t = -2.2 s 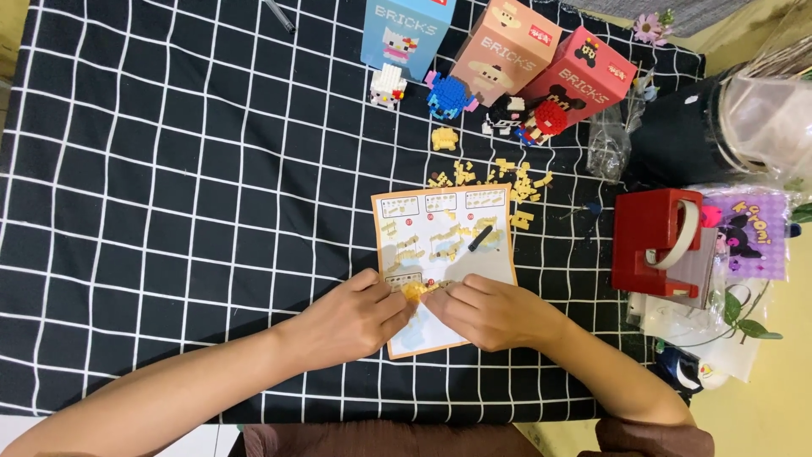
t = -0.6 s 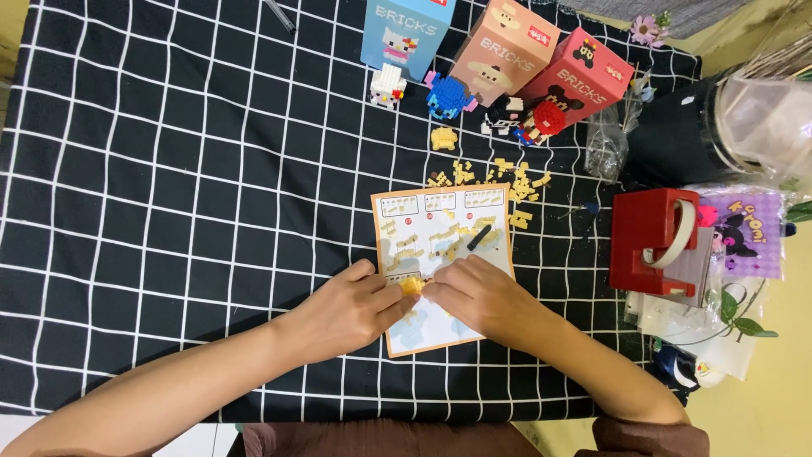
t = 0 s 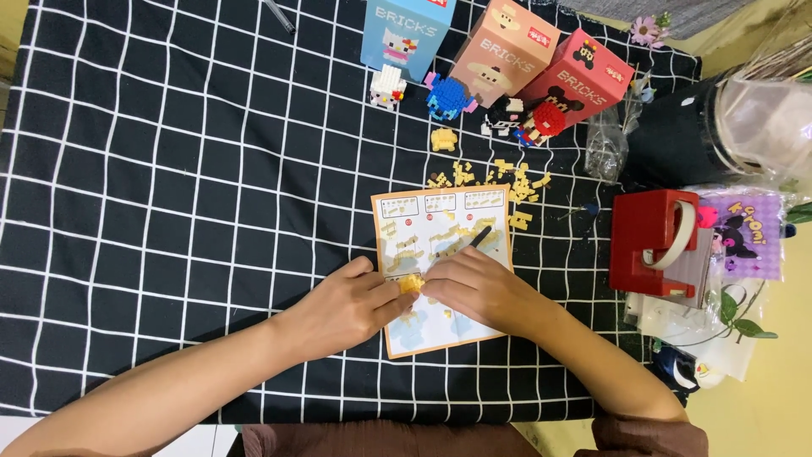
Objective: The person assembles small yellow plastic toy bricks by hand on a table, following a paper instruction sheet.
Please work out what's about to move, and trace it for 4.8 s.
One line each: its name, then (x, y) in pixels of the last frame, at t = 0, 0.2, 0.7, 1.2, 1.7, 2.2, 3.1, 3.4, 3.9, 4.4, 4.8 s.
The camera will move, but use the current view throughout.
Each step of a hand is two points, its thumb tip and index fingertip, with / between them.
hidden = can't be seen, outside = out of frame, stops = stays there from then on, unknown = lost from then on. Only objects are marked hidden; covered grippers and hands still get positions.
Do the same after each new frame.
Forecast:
right hand: (432, 297)/(422, 291) (432, 297)/(422, 291) (436, 296)/(422, 290) (436, 296)/(422, 292) (429, 309)/(431, 307) (437, 298)/(431, 299) (426, 305)/(421, 301) (456, 289)/(441, 282) (455, 245)/(448, 239) (458, 249)/(451, 245) (465, 245)/(458, 241)

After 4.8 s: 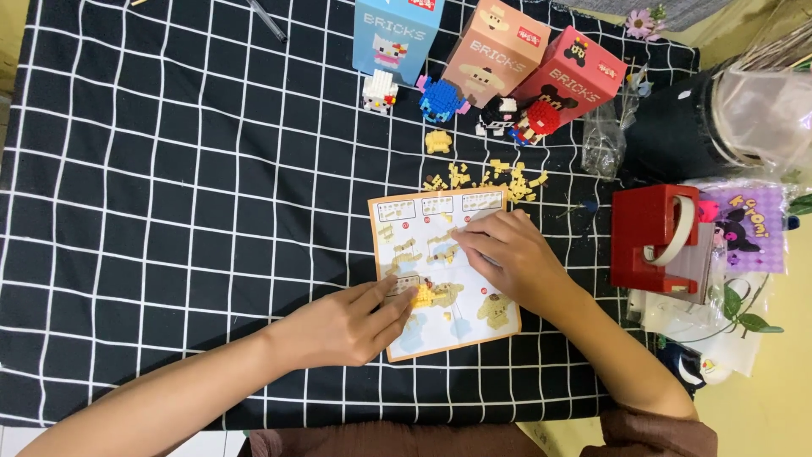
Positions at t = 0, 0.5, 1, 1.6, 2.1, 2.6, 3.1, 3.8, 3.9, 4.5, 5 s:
black brick separator tool: (480, 240) (480, 240) (480, 240) (480, 240) (480, 240) (480, 240) (484, 247) (446, 284) (435, 287) (429, 285) (425, 286)
left hand: (393, 318)/(404, 312) (394, 319)/(407, 311) (393, 319)/(406, 311) (394, 318)/(407, 312) (424, 318)/(427, 288) (423, 308)/(425, 291) (410, 325)/(447, 278) (414, 306)/(425, 283) (417, 304)/(423, 276) (399, 314)/(412, 271) (418, 305)/(419, 270)
right hand: (462, 247)/(454, 243) (461, 247)/(455, 244) (460, 248)/(457, 245) (462, 248)/(456, 246) (450, 321)/(447, 321) (467, 301)/(460, 296) (501, 255)/(489, 245) (454, 300)/(449, 295) (447, 300)/(437, 292) (433, 291)/(426, 282) (432, 292)/(423, 284)

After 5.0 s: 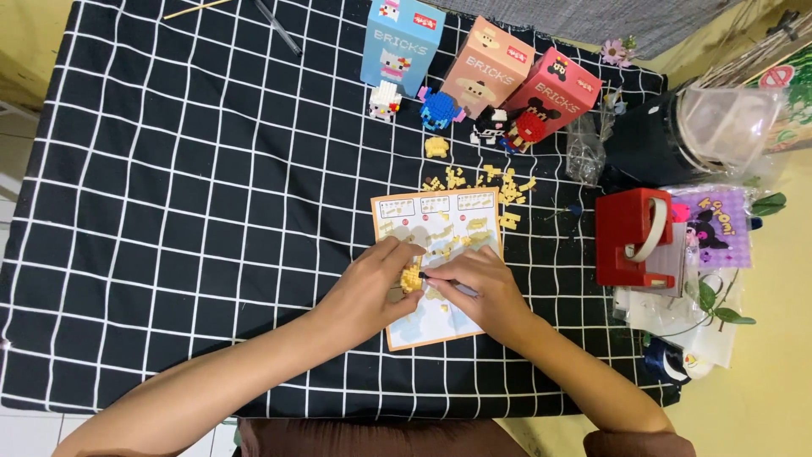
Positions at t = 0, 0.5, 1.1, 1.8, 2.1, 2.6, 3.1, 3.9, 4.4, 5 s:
left hand: (419, 292)/(420, 258) (417, 291)/(422, 257) (417, 287)/(425, 253) (415, 284)/(424, 249) (415, 283)/(426, 252) (414, 283)/(425, 252) (414, 282)/(422, 252) (414, 283)/(420, 254) (416, 285)/(419, 260) (404, 301)/(426, 277)

